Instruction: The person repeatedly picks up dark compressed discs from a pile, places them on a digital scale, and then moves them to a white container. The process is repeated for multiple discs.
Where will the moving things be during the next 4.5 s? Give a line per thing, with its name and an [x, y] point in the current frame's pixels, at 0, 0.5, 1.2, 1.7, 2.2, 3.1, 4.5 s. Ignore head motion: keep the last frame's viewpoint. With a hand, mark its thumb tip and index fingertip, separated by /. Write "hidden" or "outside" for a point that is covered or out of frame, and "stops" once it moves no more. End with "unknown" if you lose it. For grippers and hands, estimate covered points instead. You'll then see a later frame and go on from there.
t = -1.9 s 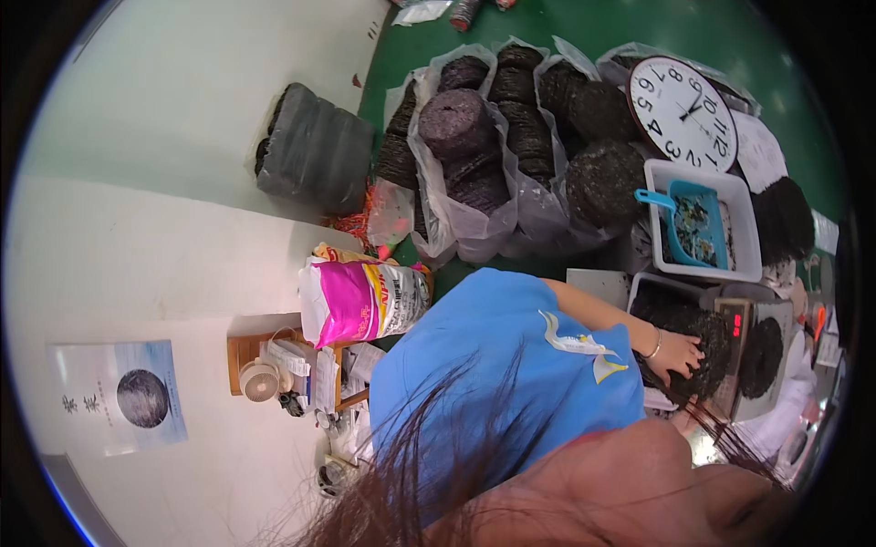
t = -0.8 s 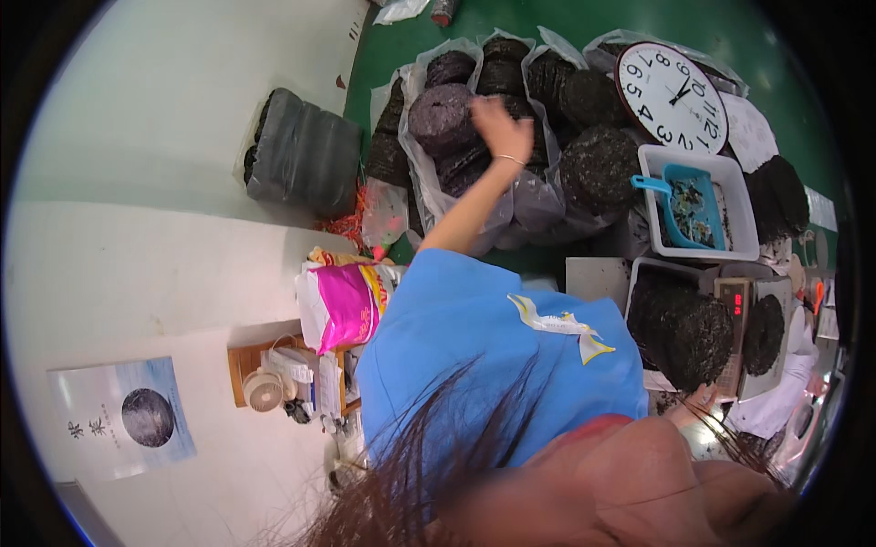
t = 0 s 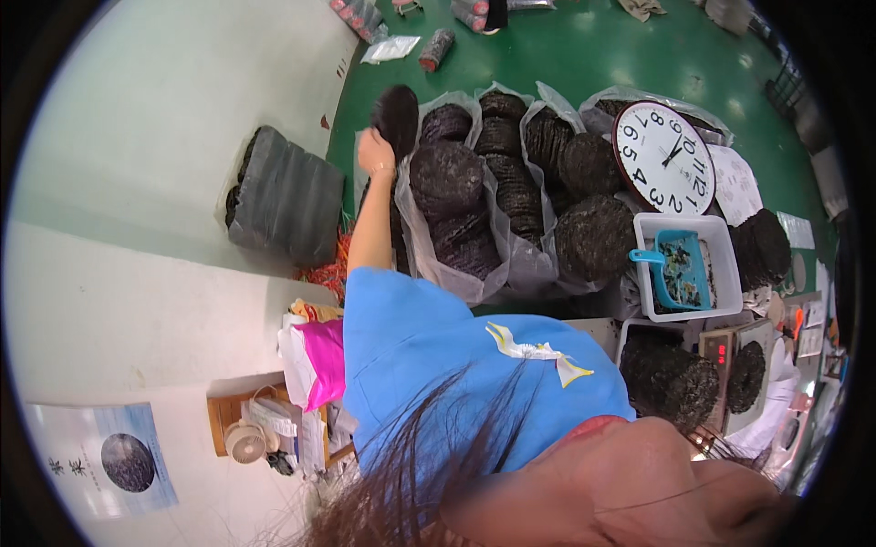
purple seaweed disc: [396, 120] [435, 171] stops
dark seaweed disc: [745, 377] [745, 377] [745, 377] [741, 440] [665, 510] stops
dark seaweed disc: [688, 390] [688, 390] [688, 390] [688, 390] [688, 390] [688, 390] [729, 372]
left hand: [374, 134]/[372, 134] [417, 176]/[393, 179] [645, 404]/[668, 400] [653, 396]/[670, 392] [668, 394]/[675, 392] [649, 393]/[668, 396] [697, 337]/[706, 332]
right hand: [690, 426]/[697, 428] [689, 426]/[696, 426] [703, 402]/[714, 400] [701, 442]/[713, 444] [650, 478]/[656, 479] [672, 420]/[682, 420] [732, 403]/[731, 396]

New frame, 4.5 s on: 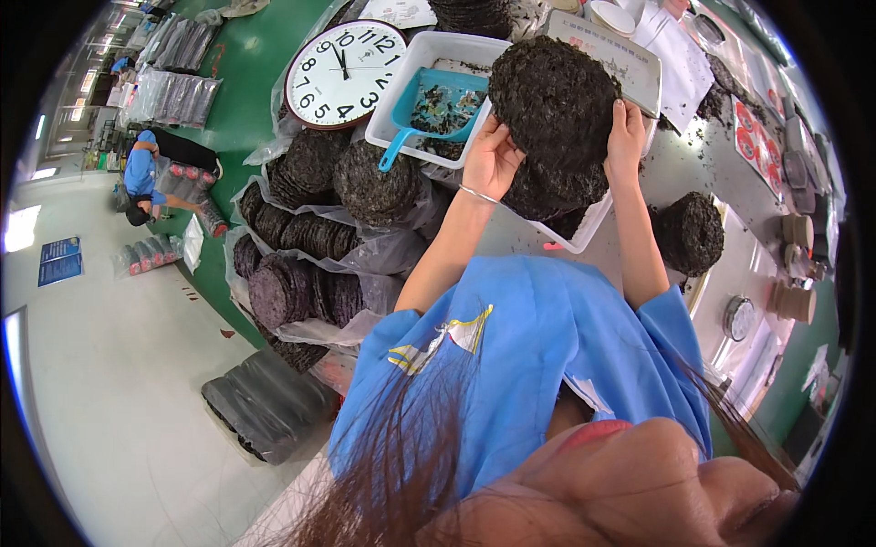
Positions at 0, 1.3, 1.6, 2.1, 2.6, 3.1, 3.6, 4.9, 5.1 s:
dark seaweed disc: [553, 101] [642, 80] [642, 80] [642, 80] [642, 80] [643, 83] [706, 240] [710, 243] hidden
dark seaweed disc: hidden [566, 136] [509, 130] [530, 115] [552, 104] [555, 75] [623, 78] [719, 162] [714, 238]
dark seaweed disc: hidden hidden hidden hidden hidden hidden [577, 166] [566, 160] [501, 92]
left hand: [501, 125]/[505, 108] [572, 195]/[556, 141] [515, 177]/[498, 142] [507, 151]/[513, 139] [454, 124]/[471, 110] [505, 75]/[519, 67] [577, 162]/[562, 127] [533, 142]/[532, 130] [474, 110]/[473, 100]
right hand: [618, 101]/[614, 98] [592, 158]/[592, 138] [526, 177]/[524, 142] [533, 163]/[547, 136] [619, 122]/[617, 108] [642, 121]/[639, 91] [691, 272]/[701, 250] [696, 206]/[706, 201] [691, 271]/[695, 267]

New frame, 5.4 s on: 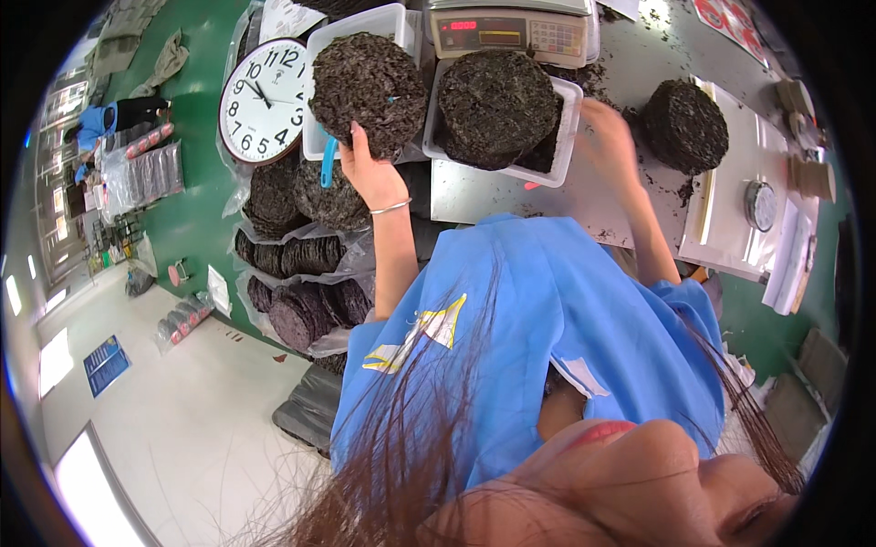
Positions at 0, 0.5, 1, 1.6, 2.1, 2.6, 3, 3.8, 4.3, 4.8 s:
dark seaweed disc: [367, 94] [365, 104] [489, 30] outside outside outside [692, 43] [699, 125] stops
dark seaweed disc: hidden hidden hidden [492, 97] [492, 97] [390, 71] [383, 86] [377, 102] [411, 79] [498, 104]
dark seaweed disc: hidden hidden hidden hidden hidden [496, 105] [496, 105] [493, 106] [523, 31] outside
left hand: [353, 127]/[349, 111] [356, 137]/[350, 122] [422, 85]/[430, 69] [518, 146]/[513, 117] [507, 140]/[504, 108] [360, 121]/[362, 93] [352, 135]/[354, 105] [356, 146]/[355, 124] [391, 122]/[393, 104] [527, 147]/[496, 98]
right hand: [578, 134]/[578, 108] [535, 92]/[535, 81] [557, 5]/[549, 7] [553, 107]/[561, 91] [539, 104]/[544, 83] [563, 49]/[560, 35] [662, 85]/[682, 83] [532, 143]/[521, 118] [598, 54]/[584, 50] outside

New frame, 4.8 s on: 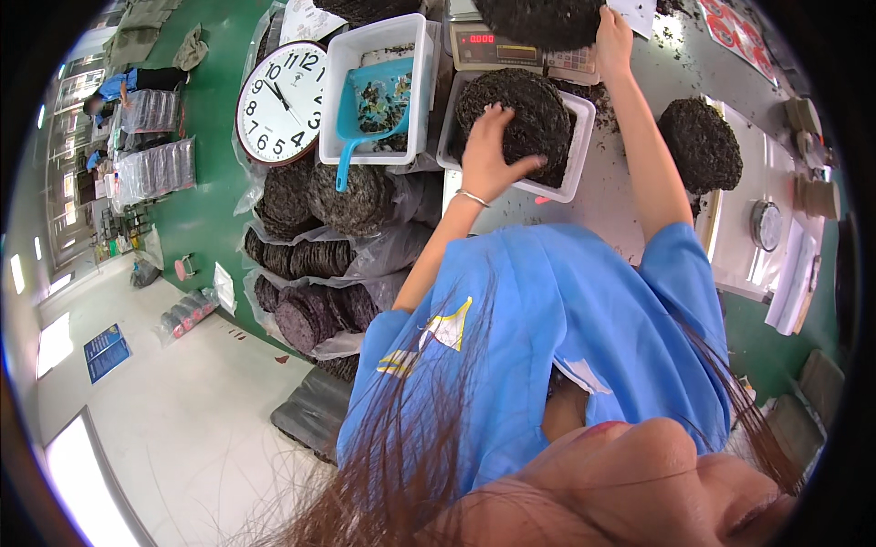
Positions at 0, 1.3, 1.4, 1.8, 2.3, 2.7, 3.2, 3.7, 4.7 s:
dark seaweed disc: [511, 118] [503, 106] [500, 108] [394, 61] [494, 3] [494, 3] [494, 3] outside [719, 136]
dark seaweed disc: [539, 14] [549, 5] [549, 5] outside [702, 67] [706, 138] [707, 136] [713, 141] hidden
left hand: [537, 161]/[509, 112] [524, 162]/[518, 128] [495, 155]/[505, 120] [376, 92]/[370, 78] [489, 43]/[457, 36] [532, 156]/[513, 114] [526, 166]/[526, 139] [515, 166]/[525, 137] [514, 148]/[521, 124]
right hand: [598, 11]/[599, 8] [544, 116]/[556, 98] [542, 110]/[552, 95] [562, 42]/[566, 5] [700, 115]/[710, 82] [711, 179]/[717, 150] [715, 173]/[732, 148] [530, 31]/[510, 2] [698, 160]/[714, 137]

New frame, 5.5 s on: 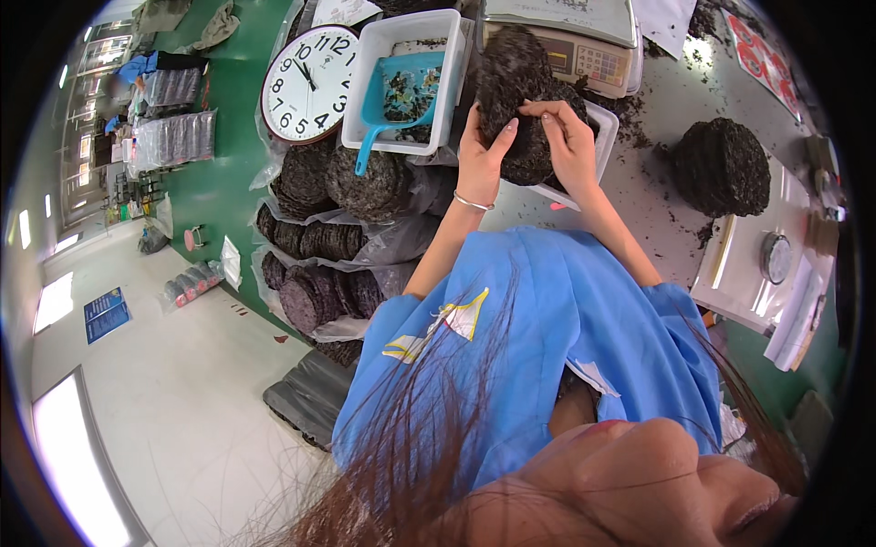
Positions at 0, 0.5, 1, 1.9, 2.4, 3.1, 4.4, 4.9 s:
dark seaweed disc: [515, 85] [533, 75] [549, 63] [592, 14] [592, 14] [592, 14] [743, 162] [743, 162]
dark seaweed disc: hidden hidden hidden [481, 70] [489, 89] [520, 83] [555, 14] [555, 14]
left hand: [516, 125]/[493, 92] [489, 113]/[480, 87] [470, 96]/[479, 82] [451, 102]/[454, 93] [493, 131]/[476, 106] [474, 97]/[473, 79] [539, 175]/[542, 141] [532, 164]/[536, 144]
right hand: [537, 122]/[531, 107] [604, 87]/[604, 79] [605, 58]/[603, 55] [553, 136]/[563, 111] [500, 138]/[495, 118] [577, 79]/[572, 75] [730, 190]/[746, 169] [601, 99]/[592, 75]

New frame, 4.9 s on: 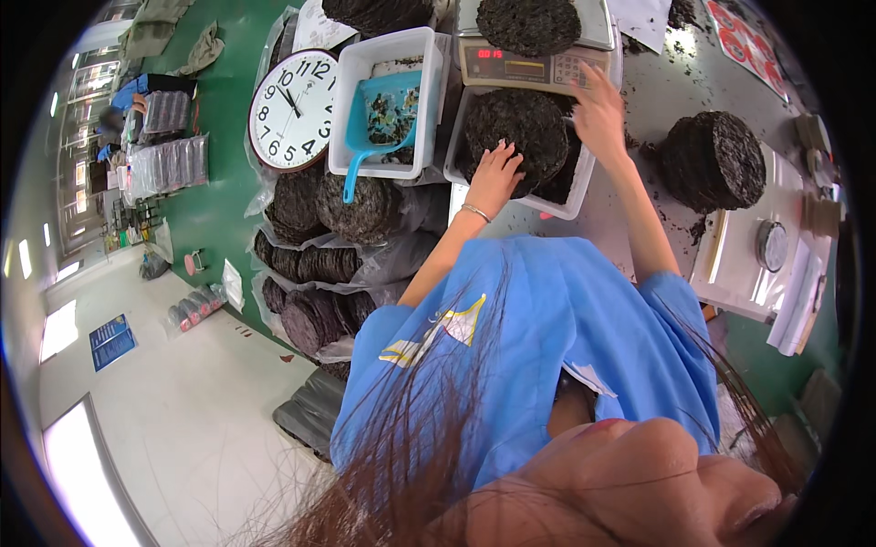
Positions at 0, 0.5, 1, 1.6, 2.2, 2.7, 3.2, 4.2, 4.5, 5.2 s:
dark seaweed disc: [528, 22] [669, 52] [739, 164] [731, 164] stops
dark seaweed disc: [516, 134] [516, 134] [516, 134] [487, 96] [484, 99] [492, 96] [574, 63] [582, 21] stops
dark seaweed disc: hidden hidden hidden hidden hidden hidden [483, 98] [515, 137] [512, 122] [468, 100]
left hand: [517, 177]/[520, 157] [508, 181]/[518, 157] [510, 176]/[519, 150] [443, 134]/[453, 112] [500, 155]/[479, 109] [484, 140]/[484, 114] [463, 137]/[455, 111] [524, 175]/[529, 155] [495, 140]/[498, 125] [487, 152]/[465, 117]
right hand: [583, 107]/[571, 83] [641, 98]/[658, 79] [723, 192]/[722, 182] [506, 167]/[501, 127] [500, 161]/[498, 131] [498, 153]/[503, 133] [652, 87]/[636, 79] [574, 131]/[582, 121] [565, 131]/[578, 115] [493, 144]/[485, 128]

